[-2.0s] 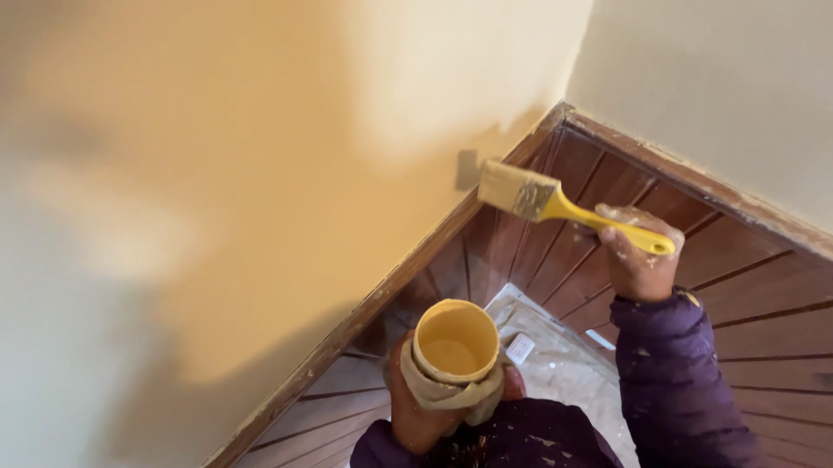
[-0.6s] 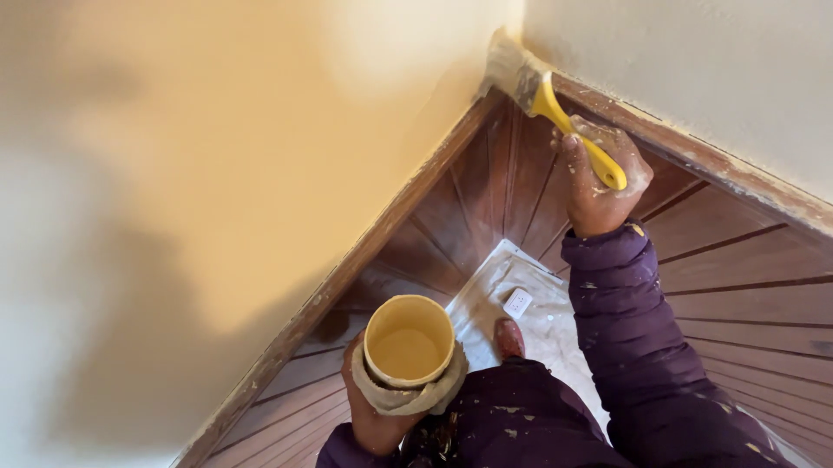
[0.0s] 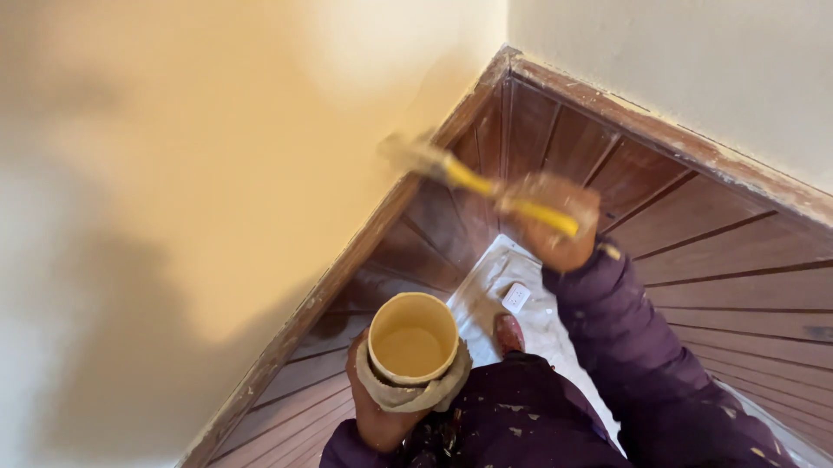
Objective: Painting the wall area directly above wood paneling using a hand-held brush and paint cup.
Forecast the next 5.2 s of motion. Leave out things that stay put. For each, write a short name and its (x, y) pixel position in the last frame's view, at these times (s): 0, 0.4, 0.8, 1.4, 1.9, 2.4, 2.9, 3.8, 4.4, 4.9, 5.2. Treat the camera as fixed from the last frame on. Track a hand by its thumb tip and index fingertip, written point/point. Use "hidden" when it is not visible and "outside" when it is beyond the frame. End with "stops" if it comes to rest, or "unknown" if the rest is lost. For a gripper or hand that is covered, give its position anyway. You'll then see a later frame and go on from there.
yellow-handled paintbrush: (469, 178) (534, 85) (514, 125) (468, 191) (576, 75) (548, 97) (545, 126) (512, 110) (494, 269) (536, 298) (472, 341)
paint cup: (413, 342) (408, 347) (409, 347) (411, 339) (405, 343) (404, 346) (404, 341) hidden hidden (440, 341) (450, 359)
beige rag: (415, 395) (412, 401) (412, 402) (413, 393) (408, 398) (408, 400) (408, 395) hidden hidden (428, 390) (435, 409)
left hand: (445, 383)/(400, 325) (448, 381)/(427, 345) (443, 379)/(412, 334) (445, 378)/(415, 327) (438, 381)/(412, 340) (439, 379)/(414, 339) (435, 379)/(406, 332) unknown
right hand: (507, 209)/(504, 203) (557, 118)/(553, 118) (556, 143)/(547, 147) (516, 205)/(513, 201) (580, 114)/(587, 110) (560, 117)/(562, 116) (569, 151)/(569, 158) (546, 135)/(542, 131) (521, 301)/(515, 287) (587, 279)/(584, 269) (495, 339)/(489, 322)

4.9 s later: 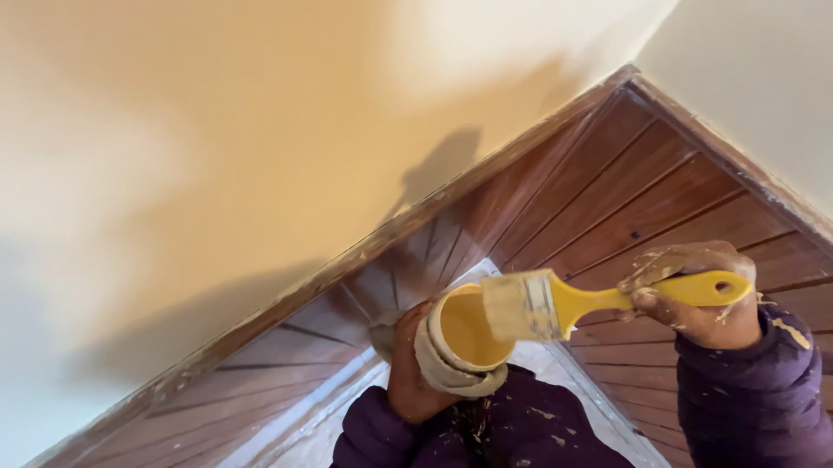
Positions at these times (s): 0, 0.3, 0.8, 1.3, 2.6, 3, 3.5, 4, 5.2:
yellow-handled paintbrush: (583, 302) (525, 329) (494, 346) (564, 334) (553, 192) (606, 147) (522, 208) (590, 153) (542, 158)
paint cup: (469, 331) (481, 349) (480, 353) (474, 342) (460, 315) (443, 350) (445, 349) (439, 356) (431, 348)
beige rag: (450, 377) (460, 395) (459, 397) (462, 390) (465, 367) (457, 401) (459, 402) (454, 410) (445, 403)
left hand: outside/(436, 440) (495, 417)/(435, 340) (489, 396)/(440, 328) (490, 384)/(428, 321) (492, 361)/(417, 311) (479, 384)/(437, 342) (486, 382)/(451, 343) (474, 390)/(422, 346) (465, 386)/(432, 350)
right hand: (640, 290)/(637, 281) (552, 330)/(546, 314) (491, 366)/(499, 345) (613, 334)/(610, 325) (581, 209)/(581, 206) (613, 165)/(617, 163) (540, 224)/(541, 223) (598, 170)/(601, 176) (567, 175)/(563, 174)

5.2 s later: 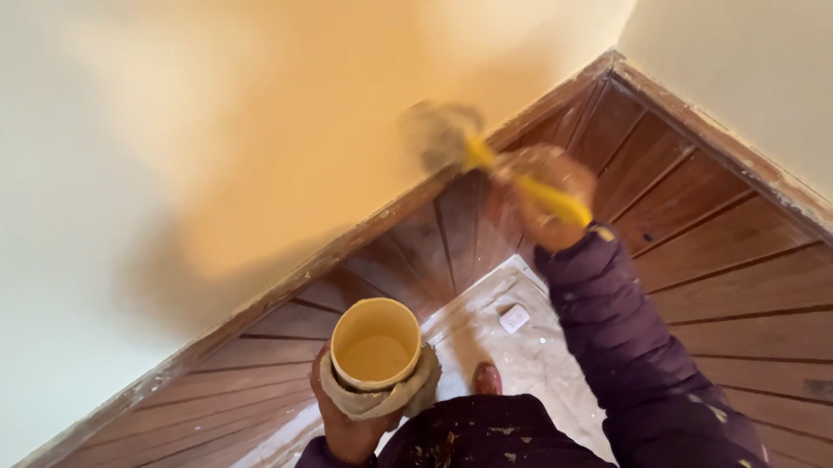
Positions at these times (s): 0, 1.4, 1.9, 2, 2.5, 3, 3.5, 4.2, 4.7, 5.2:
yellow-handled paintbrush: (484, 157) (524, 158) (461, 261) (475, 272) (449, 357) (435, 387) (440, 386) (507, 338) (535, 201) (556, 172)
paint cup: (376, 346) (379, 347) (400, 359) (404, 361) (423, 372) (430, 394) (402, 385) (397, 333) (379, 342) (377, 342)
beige rag: (384, 400) (386, 401) (389, 406) (389, 407) (392, 411) (398, 431) (374, 432) (385, 382) (381, 394) (382, 395)
right hand: (511, 175)/(506, 174) (537, 182)/(537, 183) (486, 252)/(488, 253) (505, 248)/(508, 249) (464, 344)/(472, 346) (421, 406)/(422, 389) (455, 401)/(454, 390) (542, 366)/(541, 350) (558, 217)/(562, 209) (569, 196)/(569, 196)

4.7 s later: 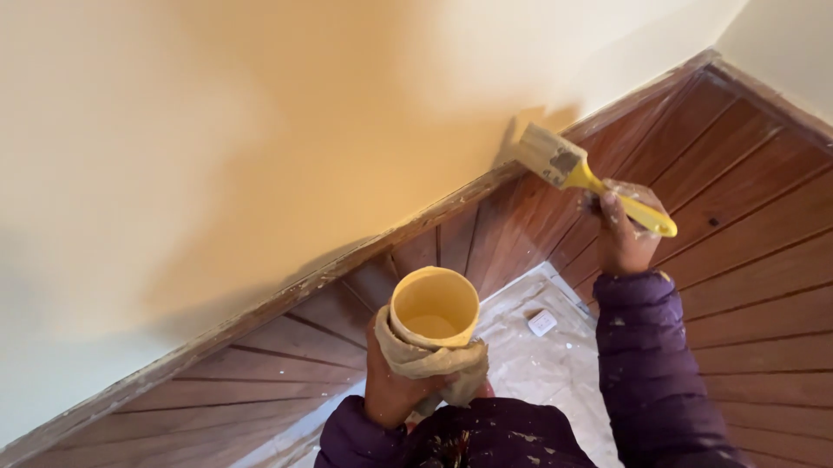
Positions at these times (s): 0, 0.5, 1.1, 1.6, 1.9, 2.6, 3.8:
yellow-handled paintbrush: (588, 181) (610, 152) (623, 130) (523, 180) (634, 101) (511, 159) (637, 127)
paint cup: (433, 311) (432, 310) (433, 315) (430, 315) (419, 322) (416, 317) (421, 321)
beige rag: (436, 361) (438, 361) (437, 366) (435, 366) (424, 373) stops
left hand: (459, 377)/(415, 302) (459, 371)/(403, 304) (461, 372)/(418, 307) (457, 367)/(409, 305) (450, 379)/(402, 317) (447, 371)/(410, 316) (452, 375)/(420, 318)
right hand: (613, 195)/(615, 188) (624, 175)/(623, 176) (634, 147)/(631, 151) (543, 195)/(547, 194) (644, 116)/(637, 123) (537, 173)/(533, 171) (646, 140)/(641, 155)

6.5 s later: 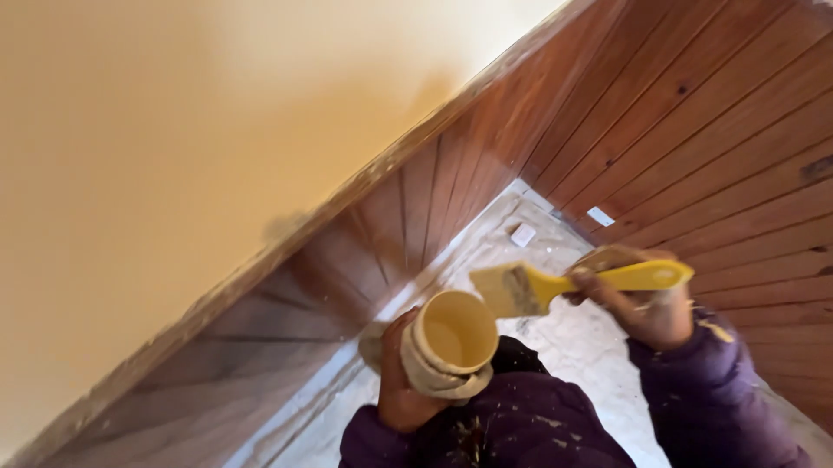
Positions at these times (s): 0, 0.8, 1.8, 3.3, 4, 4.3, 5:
yellow-handled paintbrush: (560, 285) (476, 317) (541, 311) (555, 111) (506, 148) (583, 88) (610, 53)
paint cup: (453, 337) (465, 328) (447, 311) (394, 345) (378, 363) (363, 375) (358, 370)
beige rag: (439, 382) (446, 371) (435, 362) (415, 397) (402, 414) (391, 426) (387, 419)
left hand: outside/(423, 428) (478, 366)/(418, 304) (473, 363)/(395, 298) (445, 385)/(419, 349) (435, 403)/(393, 364) (424, 412)/(372, 374) (417, 405)/(369, 371)
right hand: (576, 279)/(573, 279) (470, 335)/(471, 319) (592, 322)/(575, 325) (568, 134)/(565, 130) (519, 170)/(523, 165) (589, 107)/(587, 101) (617, 74)/(614, 77)

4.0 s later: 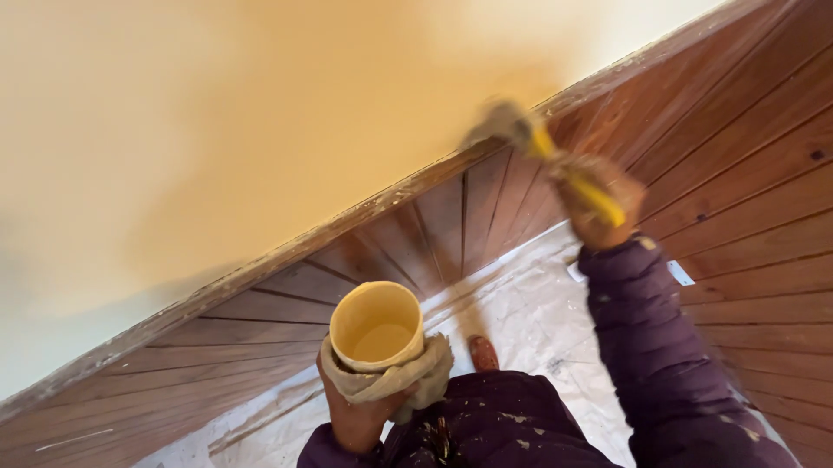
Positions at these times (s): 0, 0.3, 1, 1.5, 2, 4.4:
yellow-handled paintbrush: (547, 149) (646, 100) (674, 62) (511, 137) (674, 66) (693, 47)
paint cup: (376, 329) (361, 336) (360, 333) (370, 328) (372, 331) hidden
left hand: (420, 380)/(391, 334) (408, 385)/(370, 339) (407, 380)/(370, 337) (414, 372)/(366, 327) (411, 369)/(372, 330) unknown
right hand: (556, 173)/(561, 169) (648, 121)/(648, 115) (678, 85)/(675, 89) (551, 151)/(550, 152) (675, 86)/(671, 96) (712, 67)/(695, 72)

